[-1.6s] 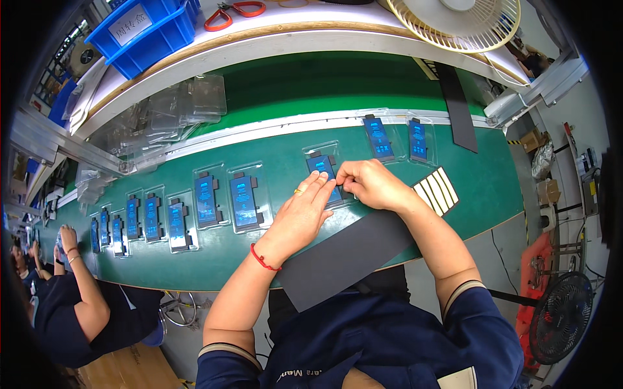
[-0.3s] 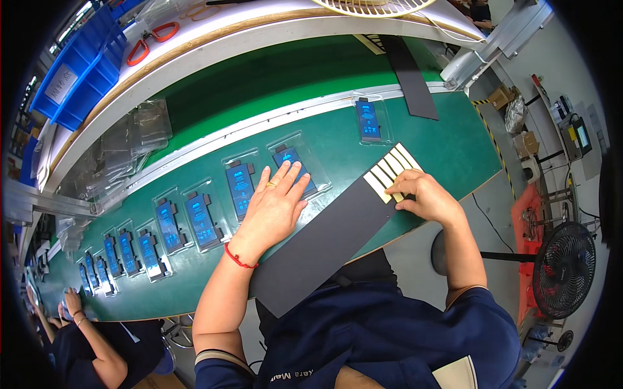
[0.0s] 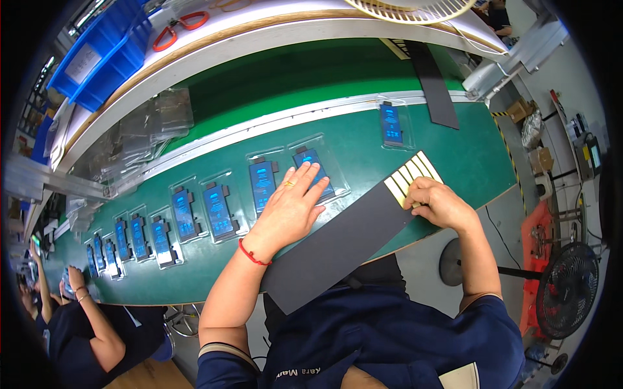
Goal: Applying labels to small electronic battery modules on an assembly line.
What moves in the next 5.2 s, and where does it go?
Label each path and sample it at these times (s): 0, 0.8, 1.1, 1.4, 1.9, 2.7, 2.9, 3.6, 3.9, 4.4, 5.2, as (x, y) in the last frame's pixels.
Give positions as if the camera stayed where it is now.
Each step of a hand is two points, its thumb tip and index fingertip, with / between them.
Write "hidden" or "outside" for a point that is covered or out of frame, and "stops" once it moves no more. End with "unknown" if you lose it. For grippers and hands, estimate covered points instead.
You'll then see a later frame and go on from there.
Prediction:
blue battery in clear tray: (314, 173) (314, 175) (314, 175) (314, 175) (309, 175) (312, 175) (313, 175) (310, 175) (292, 175) stops
right hand: (415, 215)/(408, 206) (330, 144)/(321, 142) (322, 148)/(316, 145) (322, 153)/(317, 143) (402, 174)/(401, 171) (387, 189)/(389, 184) (342, 177)/(334, 175) (345, 179)/(346, 165) (392, 209)/(388, 180) (390, 194)/(391, 188) (412, 168)/(411, 163)

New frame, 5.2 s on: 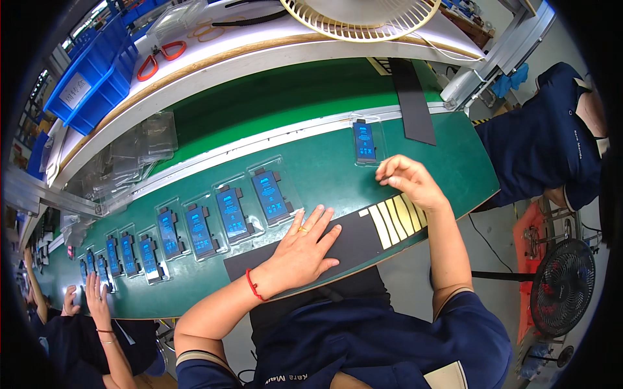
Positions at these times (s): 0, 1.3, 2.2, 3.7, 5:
blue battery in clear tray: (364, 141) hidden (318, 186) (304, 186) (220, 215)
right hand: (386, 184)/(384, 179) (329, 161)/(323, 160) (370, 226)/(370, 215) (334, 198)/(334, 177) (318, 178)/(312, 159)

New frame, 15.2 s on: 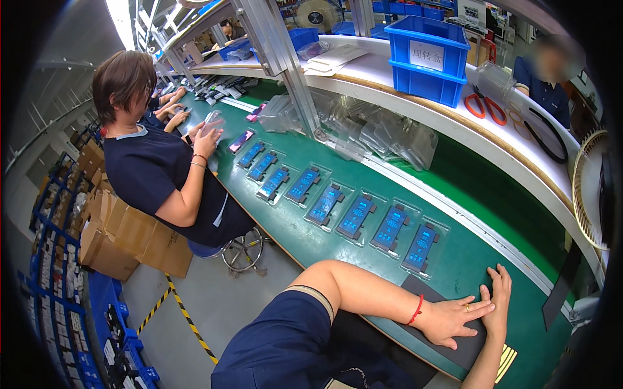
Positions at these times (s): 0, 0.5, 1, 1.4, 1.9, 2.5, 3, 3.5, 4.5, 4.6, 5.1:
blue battery in clear tray: (390, 227) (390, 227) (390, 227) (390, 227) (390, 227) (390, 227) (390, 227) (390, 227) (390, 227) (390, 227) (359, 208)
blue battery in clear tray: (422, 246) (422, 246) (422, 246) (422, 246) (422, 246) (422, 246) (422, 246) (422, 246) (422, 246) (422, 246) (387, 218)

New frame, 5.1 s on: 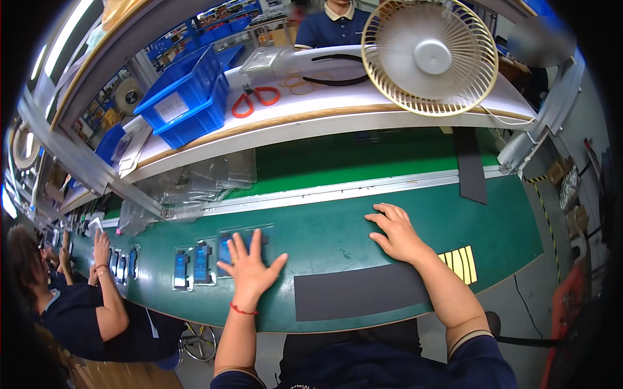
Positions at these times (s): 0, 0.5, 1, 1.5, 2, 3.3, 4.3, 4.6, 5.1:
blue battery in clear tray: (201, 263) (169, 272) (174, 267) stops
blue battery in clear tray: (226, 253) (186, 268) stops
blue battery in clear tray: (251, 245) (211, 259) (211, 260) (211, 260) (211, 260) (211, 260) (211, 260) (211, 260) hidden
blue battery in clear tray: (181, 269) (153, 277) (158, 272) stops
blue battery in clear tray: hidden hidden hidden hidden (329, 177) (329, 241) stops
blue battery in clear tray: hidden hidden hidden hidden (392, 176) (396, 193) stops
blue battery in clear tray: hidden hidden hidden hidden (420, 165) (428, 188) stops
left hand: (285, 259)/(255, 232) (234, 253)/(209, 226) (355, 179)/(358, 162) (366, 143)/(367, 134) (333, 200)/(333, 197) (331, 270)/(341, 246) (332, 269)/(337, 252) (330, 269)/(337, 252) (325, 268)/(329, 253)
right hand: (373, 235)/(369, 216) (381, 202)/(377, 181) (403, 130)/(396, 114) (401, 127)/(394, 115) (421, 190)/(417, 188) (404, 244)/(407, 239) (346, 225)/(344, 219) (344, 230)/(345, 231) (413, 250)/(413, 247)

